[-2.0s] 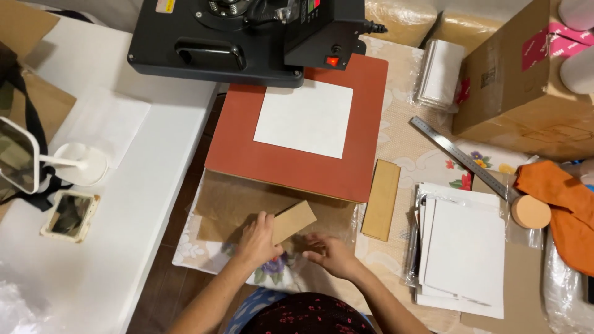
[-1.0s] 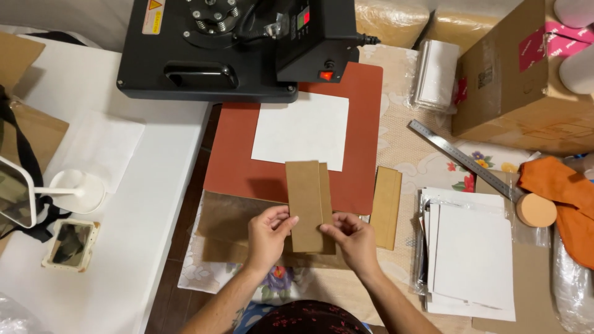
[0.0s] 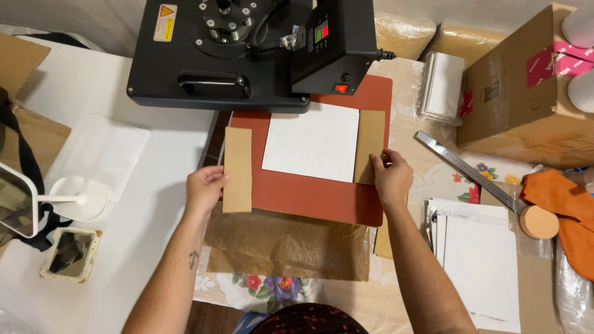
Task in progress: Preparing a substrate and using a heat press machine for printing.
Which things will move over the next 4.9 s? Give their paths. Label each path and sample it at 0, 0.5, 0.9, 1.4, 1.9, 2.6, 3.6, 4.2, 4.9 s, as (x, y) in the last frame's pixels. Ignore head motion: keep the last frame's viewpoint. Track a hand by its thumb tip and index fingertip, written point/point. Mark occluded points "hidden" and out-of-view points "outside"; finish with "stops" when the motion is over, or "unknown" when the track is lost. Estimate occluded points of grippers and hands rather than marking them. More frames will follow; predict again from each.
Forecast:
brown cardboard strip: (238, 170) (246, 146) (247, 144) (252, 139) stops
yellowish cardboard strip: (382, 241) (382, 241) (382, 241) (382, 241) (382, 241) (382, 241) (401, 213) (414, 233) (314, 211)
left hand: (229, 176)/(222, 169) (249, 172)/(230, 143) (253, 179)/(234, 153) (260, 173)/(241, 147) (262, 171)/(242, 147) (253, 165)/(238, 147) (339, 241)/(340, 228) (365, 244)/(370, 224) (310, 220)/(315, 208)
right hand: (374, 157)/(384, 153) (357, 183)/(382, 161) (353, 187)/(382, 164) (354, 186)/(383, 163) (355, 186)/(383, 162) (354, 188)/(382, 161) (378, 235)/(412, 228) (396, 267)/(414, 238) (345, 253)/(349, 243)

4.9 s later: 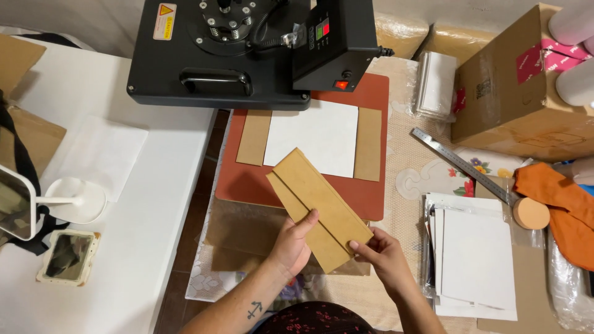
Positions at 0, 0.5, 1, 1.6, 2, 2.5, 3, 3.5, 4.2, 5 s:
yellowish cardboard strip: (324, 199) (393, 137) (383, 90) (357, 91) (351, 95) (340, 98) stops
yellowish cardboard strip: (306, 225) (292, 215) (289, 233) (280, 234) (281, 233) (280, 234) (283, 214) (304, 208) (310, 191) (308, 187)
left hand: (318, 211)/(322, 199) (298, 207)/(305, 197) (296, 220)/(298, 211) (283, 219)/(288, 213) (277, 215)/(287, 211) (273, 215)/(283, 211) (269, 201)/(285, 192) (296, 197)/(307, 189) (279, 202)/(263, 183) (277, 194)/(262, 181)
right hand: (351, 243)/(355, 234) (424, 175)/(436, 159) (402, 97)/(411, 88) (365, 90)/(370, 82) (360, 92)/(365, 85) (362, 96)/(357, 96) (376, 102)/(379, 95) (331, 226)/(337, 189) (346, 209)/(362, 188) (343, 202)/(358, 184)

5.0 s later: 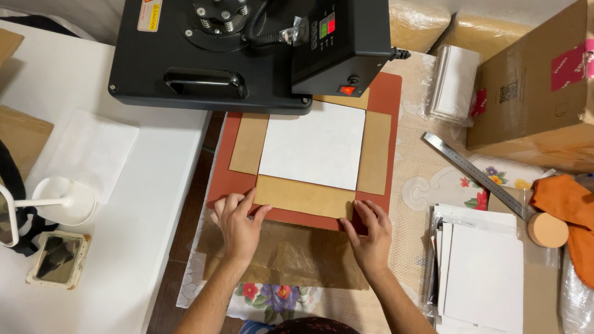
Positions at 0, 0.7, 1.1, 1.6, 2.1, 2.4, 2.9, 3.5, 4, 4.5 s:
brown teflon sheet: (292, 254) (285, 251) (286, 250) (299, 258) (298, 228) (300, 203) (303, 179) stops
left hand: (270, 208)/(254, 193) (237, 268)/(234, 245) (221, 266)/(230, 261) (192, 233)/(194, 208) (213, 218)/(211, 205) (210, 181)/(207, 169) (215, 150)/(209, 139) (212, 129)/(205, 126) (204, 218)/(207, 227) (203, 207)/(207, 209)
right hand: (341, 219)/(358, 202) (355, 280)/(352, 262) (365, 279)/(355, 262) (401, 285)/(401, 281) (388, 177)/(386, 178) (388, 152)/(387, 155) (388, 129)/(390, 131) (389, 110)/(399, 110) (396, 209)/(394, 207) (394, 213)/(397, 213)

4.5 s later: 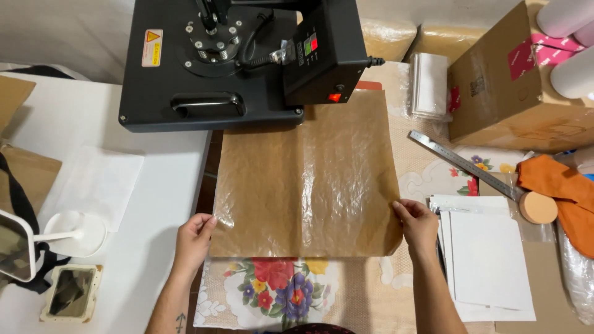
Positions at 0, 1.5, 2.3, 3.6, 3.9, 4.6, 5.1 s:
brown teflon sheet: (306, 181) (337, 158) (337, 158) hidden hidden hidden hidden
black heat press swing head: (214, 61) (211, 60) (228, 107) (303, 141) stops
left hand: (214, 218)/(218, 220) (194, 234)/(191, 228) (156, 250)/(154, 241) (229, 110)/(218, 78) (236, 107)/(217, 81) (231, 112)/(217, 84) (227, 115)/(221, 83)
right hand: (393, 203)/(397, 203) (169, 118)/(182, 97) (240, 161)/(257, 156) unknown

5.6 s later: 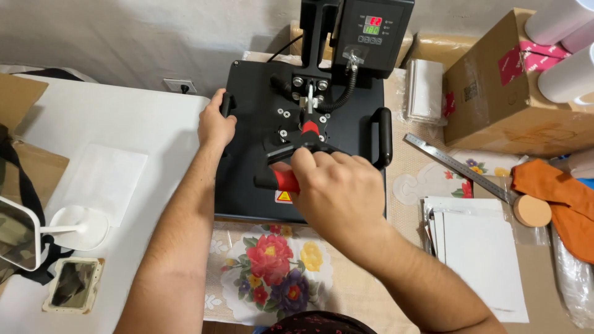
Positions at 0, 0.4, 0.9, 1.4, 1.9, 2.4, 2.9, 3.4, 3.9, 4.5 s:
left hand: (228, 118)/(225, 89) (232, 120)/(223, 93) (232, 118)/(223, 91) (229, 118)/(219, 94) (230, 117)/(221, 108) stops
right hand: (274, 163)/(313, 182) (258, 225)/(302, 216) (257, 212)/(300, 216) stops

